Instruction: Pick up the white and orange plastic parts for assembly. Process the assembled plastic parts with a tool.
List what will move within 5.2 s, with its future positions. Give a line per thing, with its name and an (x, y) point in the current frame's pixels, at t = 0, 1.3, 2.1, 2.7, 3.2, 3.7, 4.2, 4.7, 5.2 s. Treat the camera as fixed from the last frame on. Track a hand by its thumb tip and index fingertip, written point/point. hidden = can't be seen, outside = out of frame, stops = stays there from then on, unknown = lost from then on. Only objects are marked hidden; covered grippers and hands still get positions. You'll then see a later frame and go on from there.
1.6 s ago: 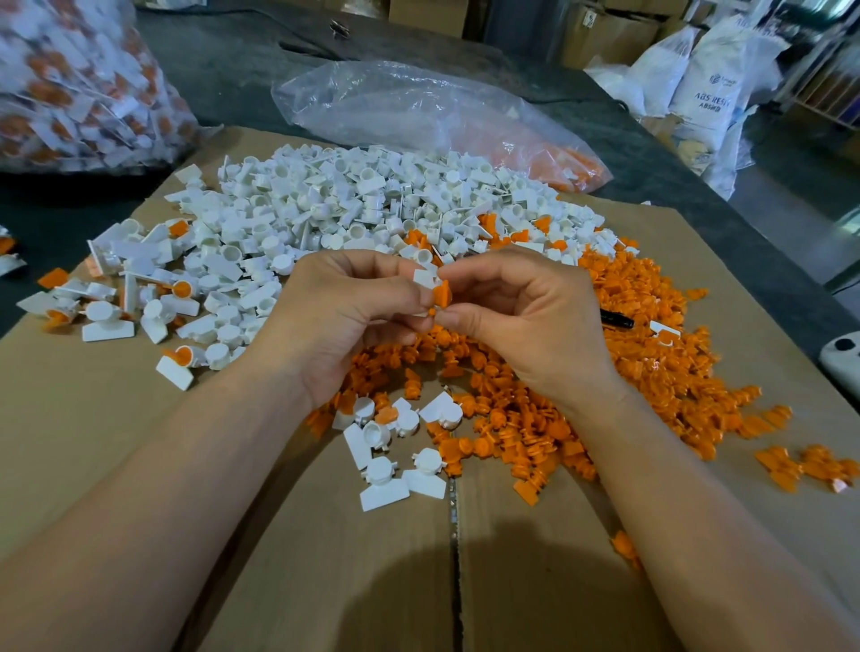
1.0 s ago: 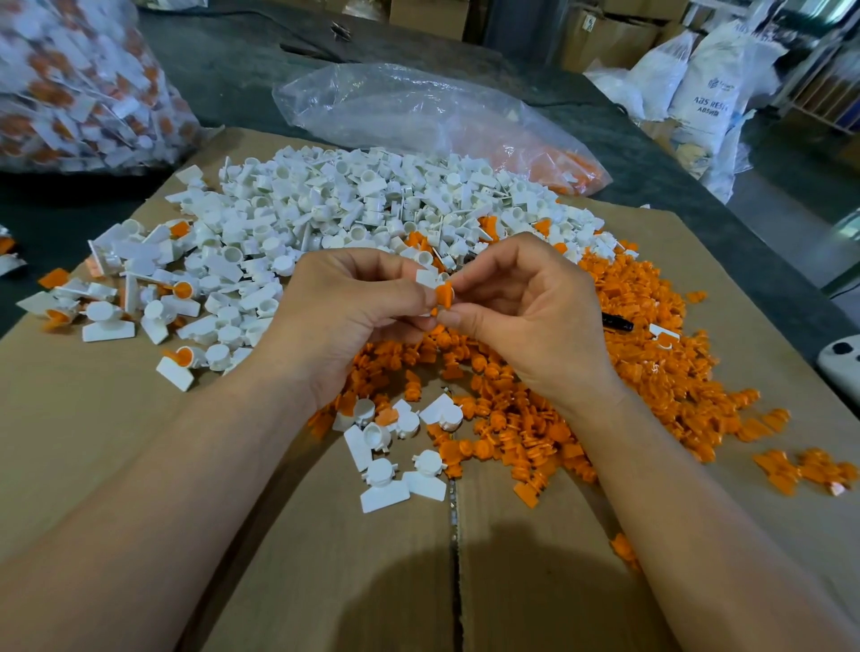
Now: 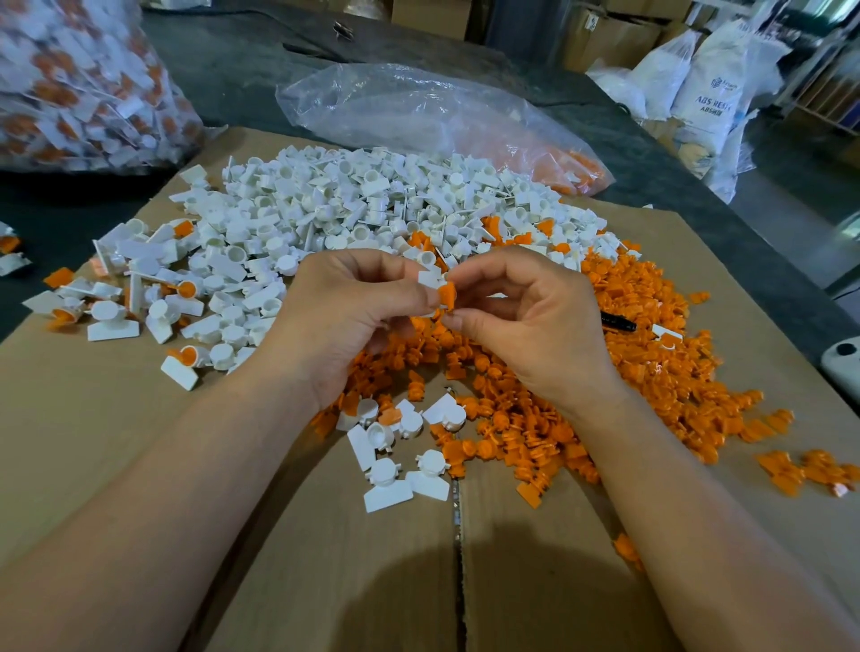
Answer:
pliers with red and black handles: (615, 321) (615, 321) (615, 321) (522, 306) (539, 241) (501, 243) (467, 252) stops
white plastic part: (431, 281) (432, 291) (421, 270) (412, 261) (401, 246) (392, 230) (380, 218) stops
orange plastic cap: (447, 294) (450, 303) (435, 281) (428, 269) (419, 251) (413, 232) (400, 220) stops
left hand: (441, 303)/(437, 296) (437, 311)/(445, 304) (425, 289)/(423, 285) (426, 272)/(427, 273) (416, 259)/(408, 250) (408, 239)/(401, 231) (394, 228)/(392, 220) (402, 229)/(394, 219) (397, 233)/(393, 226)
right hand: (436, 318)/(446, 274) (431, 320)/(443, 252) (523, 290)/(540, 250) (522, 345)/(542, 286) (550, 290)/(545, 238) (482, 279)/(494, 284) (457, 307)/(486, 310) (454, 307)/(492, 320) (453, 310)/(489, 322)

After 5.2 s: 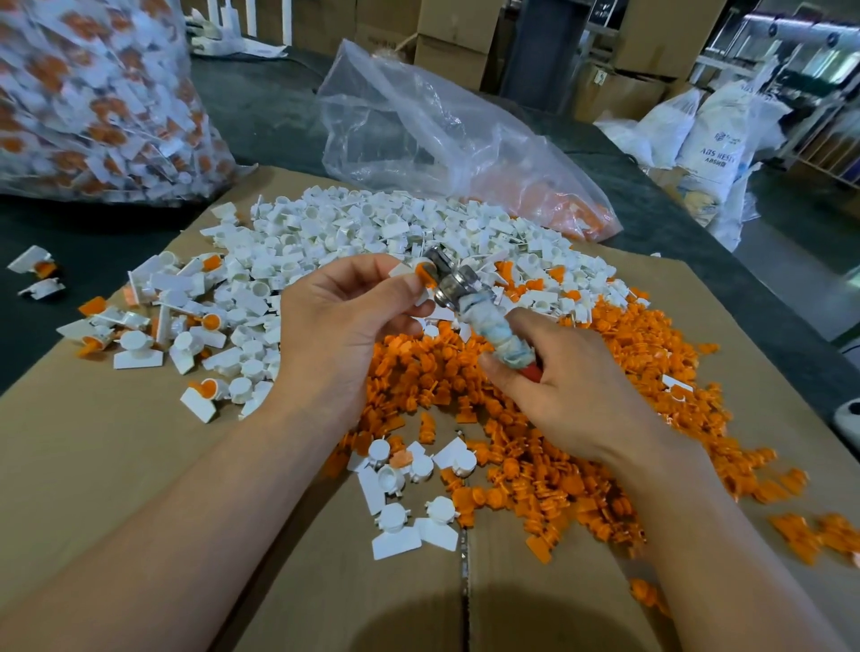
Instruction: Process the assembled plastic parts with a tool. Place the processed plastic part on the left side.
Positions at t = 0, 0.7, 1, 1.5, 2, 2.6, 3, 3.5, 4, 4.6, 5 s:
pliers with red and black handles: (486, 316) (477, 319) (474, 320) (475, 315) (541, 311) (534, 330) (533, 329) (533, 331) (527, 342) (514, 315) (514, 315)
white plastic part: (403, 272) (398, 275) (396, 276) (396, 273) (412, 306) (429, 330) (426, 318) (238, 243) (171, 287) stops
orange plastic cap: (423, 273) (418, 276) (415, 277) (416, 274) (424, 298) (443, 325) (436, 309) (228, 242) (176, 284) stops
left hand: (419, 280)/(416, 276) (413, 283)/(411, 277) (413, 281)/(411, 277) (416, 280)/(410, 276) (404, 288)/(409, 293) (427, 311)/(442, 317) (415, 300)/(422, 303) (258, 254)/(269, 247) (272, 257)/(280, 249) (463, 440)/(473, 428) (455, 394)/(461, 395)
right hand: (468, 356)/(503, 370) (463, 360)/(483, 357) (467, 362)/(484, 357) (457, 357)/(494, 352) (513, 341)/(563, 311) (505, 359)/(558, 316) (504, 361)/(553, 321) (503, 364)/(549, 316) (498, 370)/(542, 320) (474, 401)/(481, 387) (448, 468)/(440, 450)

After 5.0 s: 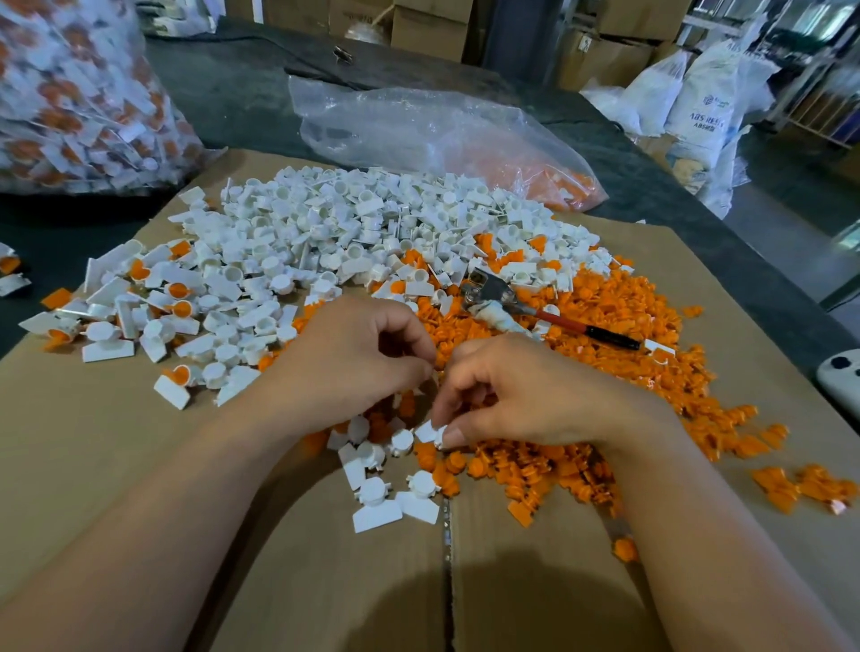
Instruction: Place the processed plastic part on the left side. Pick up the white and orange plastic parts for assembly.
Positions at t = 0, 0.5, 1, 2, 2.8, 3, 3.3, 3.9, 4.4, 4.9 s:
white plastic part: (433, 433) (430, 421) (438, 330) (421, 320) (434, 321) (438, 321) (437, 321) (434, 320) (426, 306) (426, 306)
left hand: (434, 368)/(438, 368) (427, 343)/(432, 342) (444, 340)/(440, 330) (428, 327)/(418, 324) (437, 333)/(438, 332) (437, 334)/(441, 333) (439, 331)/(440, 329) (436, 331)/(437, 328) (427, 325)/(425, 321) (430, 326)/(424, 320)
right hand: (430, 441)/(422, 424) (424, 429)/(413, 410) (447, 317)/(434, 324) (443, 336)/(450, 332) (444, 327)/(457, 347) (446, 325)/(459, 351) (441, 321)/(454, 352) (436, 326)/(452, 344) (429, 322)/(438, 309) (434, 319)/(437, 280)

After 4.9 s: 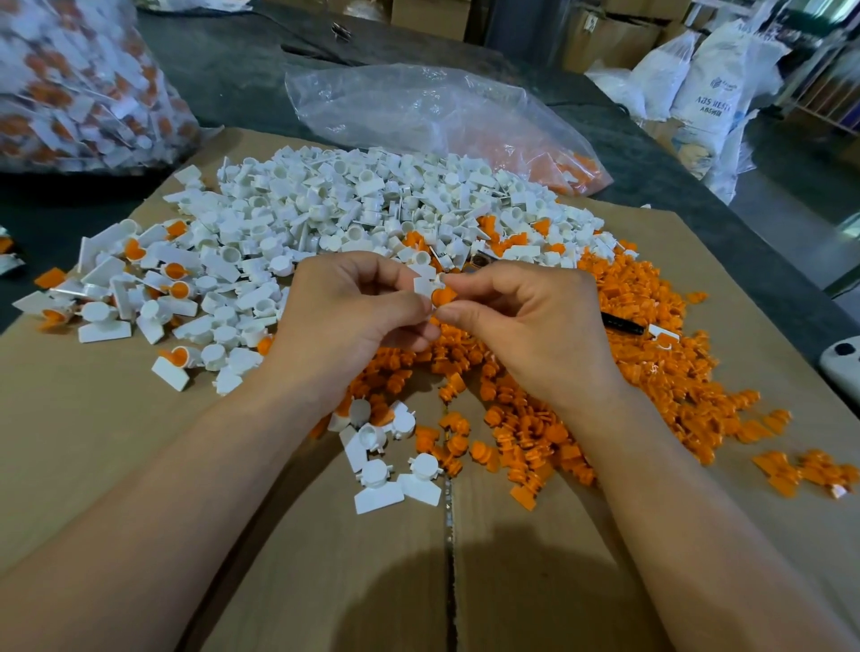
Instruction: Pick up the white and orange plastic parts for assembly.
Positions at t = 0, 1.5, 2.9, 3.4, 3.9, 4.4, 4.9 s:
right hand: (436, 301)/(439, 260) (432, 308)/(428, 269) (428, 318)/(437, 287) (431, 323)/(420, 262) (428, 328)/(428, 287) (431, 322)/(431, 262) (432, 311)/(434, 250)

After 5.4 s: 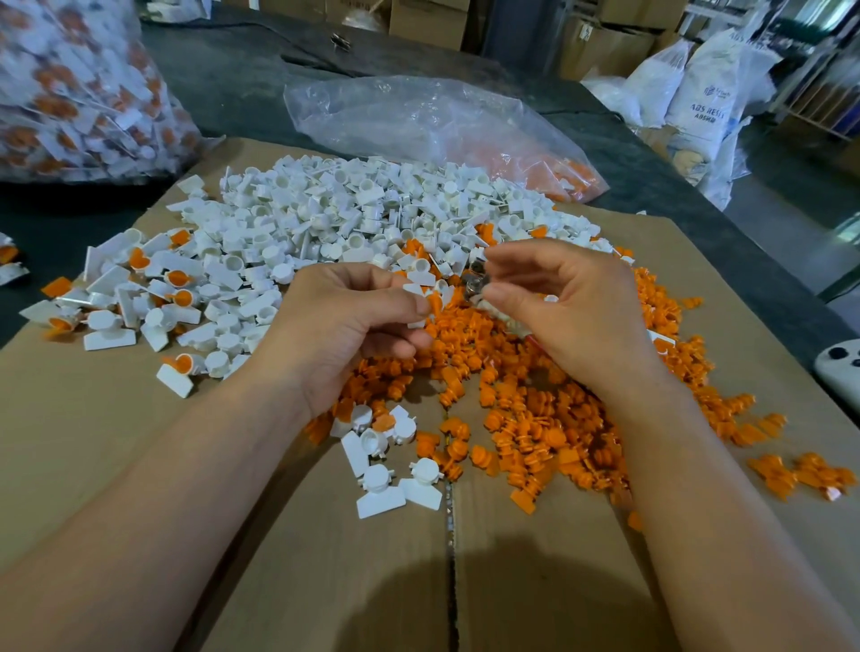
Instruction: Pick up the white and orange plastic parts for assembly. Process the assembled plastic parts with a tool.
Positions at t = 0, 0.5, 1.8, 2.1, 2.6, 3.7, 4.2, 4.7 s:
pliers with red and black handles: (494, 301) (521, 317) (495, 248) (466, 265) (457, 273) (437, 284) (493, 260) (522, 289)
white plastic part: (415, 293) (411, 288) (370, 237) (367, 231) (367, 231) (357, 243) (362, 245) (275, 220)
orange plastic cap: (434, 302) (428, 298) (390, 235) (388, 231) (389, 230) (375, 241) (378, 240) (262, 215)
left hand: (431, 316)/(420, 308) (424, 309)/(413, 302) (388, 241)/(376, 240) (383, 235)/(376, 236) (390, 238)/(378, 235) (376, 248)/(370, 249) (377, 249)/(367, 247) (274, 228)/(276, 225)
right hand: (475, 287)/(475, 235) (513, 377)/(532, 282) (483, 283)/(490, 262) (455, 303)/(457, 266) (451, 316)/(470, 326) (437, 325)/(462, 327) (472, 299)/(515, 286) (502, 322)/(554, 288)

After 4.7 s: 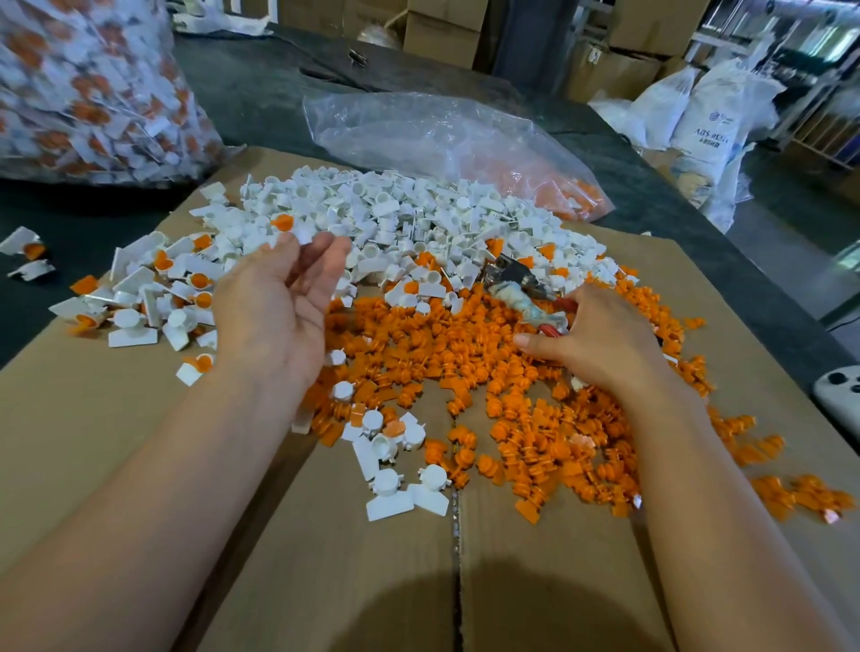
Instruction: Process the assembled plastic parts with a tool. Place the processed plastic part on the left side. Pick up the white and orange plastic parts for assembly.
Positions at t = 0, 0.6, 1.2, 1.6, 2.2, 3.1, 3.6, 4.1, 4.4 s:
white plastic part: (296, 229) (244, 253) (188, 279) stops
orange plastic cap: (284, 223) (240, 248) (195, 274) stops
left hand: (296, 236)/(298, 233) (179, 230)/(201, 220) (385, 286)/(394, 272) (402, 294)/(407, 298) (415, 304)/(424, 292) (416, 322)/(426, 309) (410, 325)/(425, 305) (425, 303)/(427, 268) (429, 315)/(432, 277)
right hand: (510, 335)/(561, 303) (505, 338)/(546, 302) (477, 320)/(472, 298) (464, 343)/(460, 315) (451, 352)/(443, 305) (448, 352)/(441, 334) (446, 348)/(441, 340) (478, 317)/(467, 302) (451, 348)/(446, 331)

